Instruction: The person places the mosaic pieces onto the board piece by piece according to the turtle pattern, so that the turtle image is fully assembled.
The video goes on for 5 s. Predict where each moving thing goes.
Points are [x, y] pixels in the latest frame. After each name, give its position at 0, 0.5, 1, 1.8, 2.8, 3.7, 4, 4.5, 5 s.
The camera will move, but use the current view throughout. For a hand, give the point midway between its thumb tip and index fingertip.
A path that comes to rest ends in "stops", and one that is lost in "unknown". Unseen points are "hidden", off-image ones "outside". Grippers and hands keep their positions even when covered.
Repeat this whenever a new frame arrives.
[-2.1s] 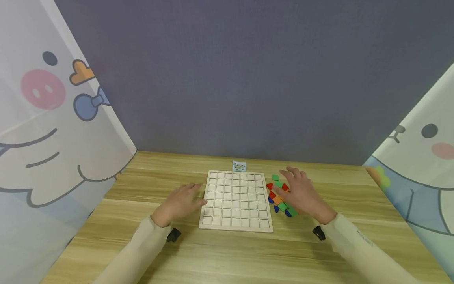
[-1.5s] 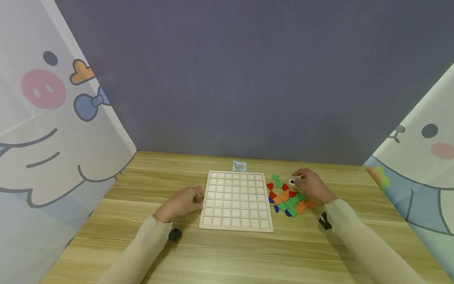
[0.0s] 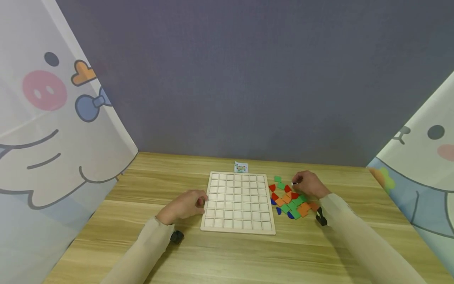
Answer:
white eye tile with black dot: [294, 184] [280, 176] [267, 176] [257, 178] [250, 178] [251, 178] [247, 178] [227, 180] [215, 181]
right hand: [295, 188] [280, 182] [267, 181] [256, 183] [249, 183] [249, 183] [246, 184] [225, 185] [213, 187]

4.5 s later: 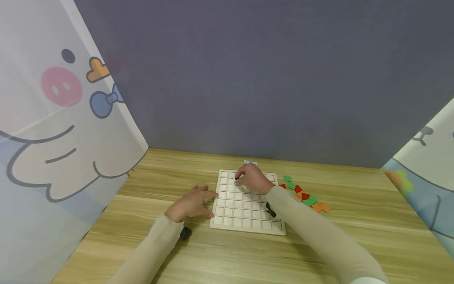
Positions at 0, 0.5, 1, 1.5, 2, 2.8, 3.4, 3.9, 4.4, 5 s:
white eye tile with black dot: [237, 178] [224, 180] stops
green square tile: [287, 178] [287, 178] [287, 178] [287, 178] [287, 178] [287, 178] [287, 177] [284, 177] [261, 177] [231, 184]
right hand: [234, 183] [222, 185] [220, 185] [222, 183] [241, 171] [287, 179] [289, 180] [285, 180] [263, 182] [231, 189]

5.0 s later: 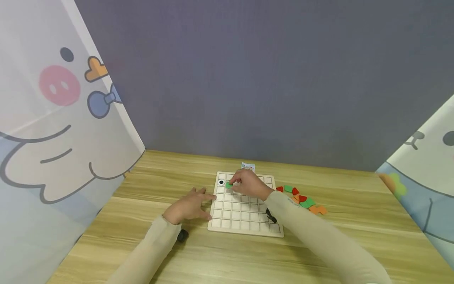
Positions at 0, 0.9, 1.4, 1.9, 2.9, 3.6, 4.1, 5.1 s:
green square tile: [229, 185] [219, 189] stops
right hand: [229, 191] [219, 194] [219, 195] [222, 192] [280, 183] [295, 194] stops

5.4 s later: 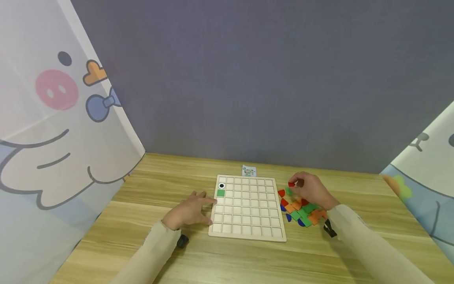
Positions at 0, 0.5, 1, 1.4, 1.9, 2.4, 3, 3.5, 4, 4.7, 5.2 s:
red quarter-circle tile: [292, 184] [259, 182] [238, 187] [230, 191] [230, 188] stops
right hand: [291, 190] [258, 187] [236, 192] [228, 197] [227, 194] [229, 188] [231, 190] [228, 191] [230, 191] [249, 186] [274, 191]

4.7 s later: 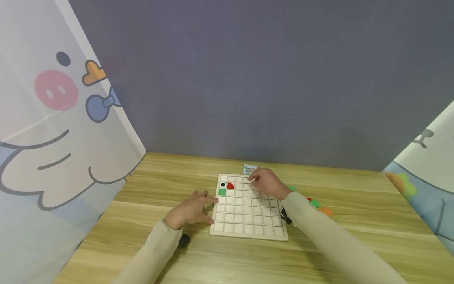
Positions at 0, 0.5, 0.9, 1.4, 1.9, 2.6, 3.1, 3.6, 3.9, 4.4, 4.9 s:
green square tile: [292, 189] [292, 189] [292, 189] [292, 189] [292, 190] [288, 186] [267, 180] [247, 190] [242, 194] [232, 193] [230, 192]
right hand: [251, 184] [275, 190] [290, 194] [298, 200] [295, 195] [291, 190] [269, 186] [248, 195] [242, 199] [232, 198] [230, 198]

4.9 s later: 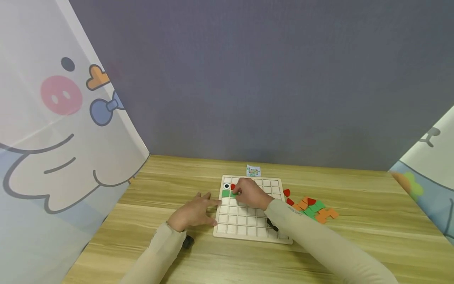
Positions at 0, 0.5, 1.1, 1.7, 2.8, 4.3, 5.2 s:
green square tile: [320, 205] [320, 205] [320, 205] hidden [322, 200] [294, 190] [243, 202]
right hand: [234, 200] [236, 199] [270, 197] [295, 204] [320, 207] [297, 196] [242, 208]

